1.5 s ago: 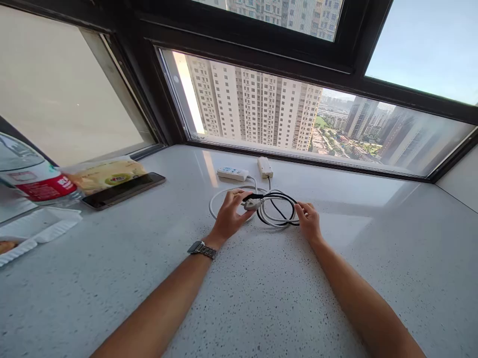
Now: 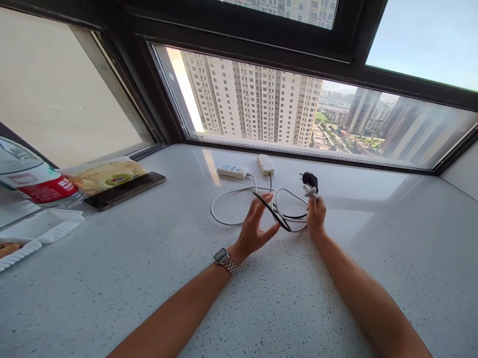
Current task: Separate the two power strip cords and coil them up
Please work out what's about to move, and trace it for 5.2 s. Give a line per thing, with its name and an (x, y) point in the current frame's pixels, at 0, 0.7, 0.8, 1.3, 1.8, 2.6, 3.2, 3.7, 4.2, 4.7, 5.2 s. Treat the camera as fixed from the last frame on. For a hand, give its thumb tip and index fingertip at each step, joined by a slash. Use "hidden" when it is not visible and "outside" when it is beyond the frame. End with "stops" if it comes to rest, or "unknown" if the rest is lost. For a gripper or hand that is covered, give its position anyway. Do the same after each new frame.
left hand: (280, 221)/(274, 195) (277, 229)/(280, 205) (280, 232)/(282, 208) (272, 218)/(274, 207) (265, 220)/(270, 207) (293, 254)/(291, 245) (277, 250)/(281, 250) (268, 259)/(272, 256) (239, 179)/(235, 185) (362, 176)/(351, 191) (344, 227)/(341, 201)
right hand: (313, 196)/(311, 206) (326, 194)/(313, 204) (322, 193)/(309, 205) (303, 200)/(300, 215) (289, 211)/(294, 225) (300, 233)/(298, 236) (313, 209)/(310, 208) (321, 206)/(317, 203) (321, 208)/(315, 207) (406, 182)/(337, 179) outside

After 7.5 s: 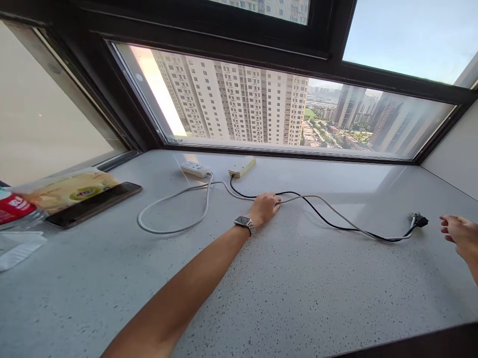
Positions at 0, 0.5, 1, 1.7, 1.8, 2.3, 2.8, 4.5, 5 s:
left hand: (279, 206)/(281, 203) (276, 206)/(278, 207) (276, 207)/(278, 207) (276, 206)/(278, 206) (276, 206)/(278, 206) (276, 206)/(279, 206) (276, 207)/(279, 208) (258, 247)/(236, 249) (205, 177)/(198, 186)
right hand: (437, 218)/(437, 222) (415, 218)/(420, 218) (391, 212)/(395, 208) (408, 207)/(409, 210) (401, 203)/(403, 207) (373, 229)/(366, 218) (390, 206)/(393, 207) unknown

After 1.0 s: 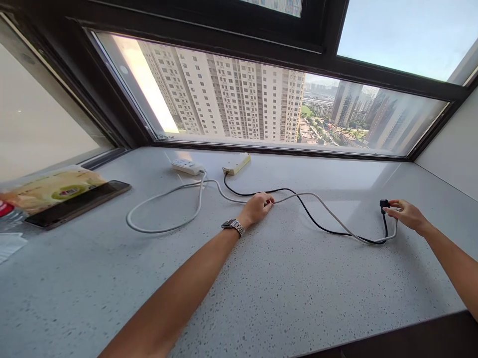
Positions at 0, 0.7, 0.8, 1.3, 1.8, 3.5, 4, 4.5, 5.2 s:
white power strip with light grey cord: (188, 167) (187, 167) (188, 167) (187, 167) (186, 167) (181, 168) (183, 166) (182, 167) (177, 169)
yellowed power strip with black cord: (237, 164) (237, 164) (237, 164) (237, 163) (237, 164) hidden hidden (392, 190) (392, 192)
left hand: (271, 204)/(273, 204) (271, 203)/(274, 203) (271, 203)/(274, 203) (271, 203)/(274, 203) (272, 204)/(274, 205) (252, 244)/(230, 246) (197, 175)/(189, 184) (200, 168)/(206, 176) (259, 209)/(258, 218)
right hand: (385, 207)/(389, 204) (401, 202)/(402, 205) (394, 198)/(397, 202) (367, 224)/(361, 214) (384, 201)/(387, 202) unknown

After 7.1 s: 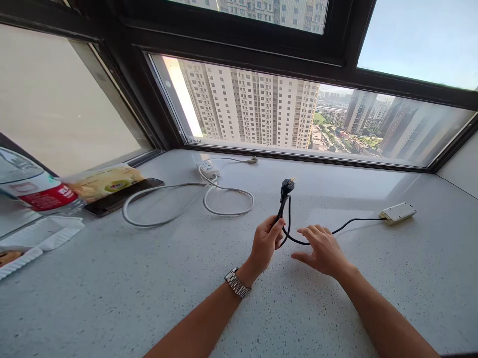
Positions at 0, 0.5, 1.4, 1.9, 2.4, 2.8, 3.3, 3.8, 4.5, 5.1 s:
yellowed power strip with black cord: (398, 213) (374, 234) (353, 289) (326, 295) (352, 263) (320, 247) (302, 251) (301, 255) (317, 265) (328, 252)
left hand: (283, 220)/(282, 230) (248, 207)/(245, 217) (300, 233)/(303, 240) (296, 224)/(284, 241) (331, 217)/(319, 230) (312, 220)/(304, 219) (319, 221)/(320, 234) (316, 215)/(321, 230) (289, 230)/(298, 226) (285, 234)/(294, 230)
right hand: (292, 253)/(298, 234) (322, 219)/(328, 233) (300, 255)/(294, 232) (351, 321)/(330, 274) (372, 271)/(347, 255) (335, 251)/(317, 238) (325, 246)/(304, 239) (317, 253)/(300, 236) (260, 312)/(257, 286) (280, 271)/(282, 271)

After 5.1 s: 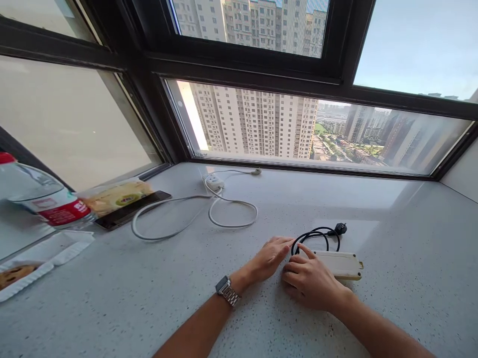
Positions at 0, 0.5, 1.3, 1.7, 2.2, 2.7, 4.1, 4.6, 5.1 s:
white power strip with light grey cord: (214, 183) (214, 183) (214, 183) (214, 183) (210, 181) (210, 182) (244, 208) (246, 211) (249, 217)
yellowed power strip with black cord: (334, 265) (375, 246) (418, 248) stops
left hand: (289, 246)/(298, 242) (288, 245)/(296, 239) (285, 244)/(285, 230) (257, 231)/(249, 222) (300, 255)/(304, 236) (286, 244)/(283, 230) (267, 237)/(270, 234) (267, 247)/(263, 254) (284, 250)/(287, 235)
right hand: (285, 285)/(287, 285) (327, 233)/(323, 223) (358, 223)/(368, 238) (342, 232)/(355, 245) (306, 264)/(299, 245) (314, 254)/(308, 249) (313, 263)/(307, 247) (312, 262)/(307, 248) (297, 279)/(296, 265)

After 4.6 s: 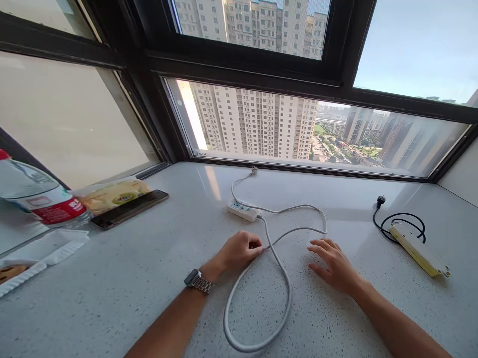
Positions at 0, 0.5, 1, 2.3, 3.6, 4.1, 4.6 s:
white power strip with light grey cord: (244, 211) (247, 217) (258, 213) (135, 154) (291, 227) (267, 216) (226, 208)
left hand: (265, 247)/(261, 255) (282, 251)/(286, 236) (293, 247)/(301, 247) (149, 150)/(162, 166) (323, 264)/(303, 274) (286, 222)/(273, 240) (245, 200)/(223, 234)
right hand: (310, 263)/(306, 249) (295, 280)/(295, 266) (308, 256)/(311, 264) (332, 246)/(347, 253) (311, 278)/(315, 277) (306, 269)/(303, 261) (293, 269)/(304, 236)

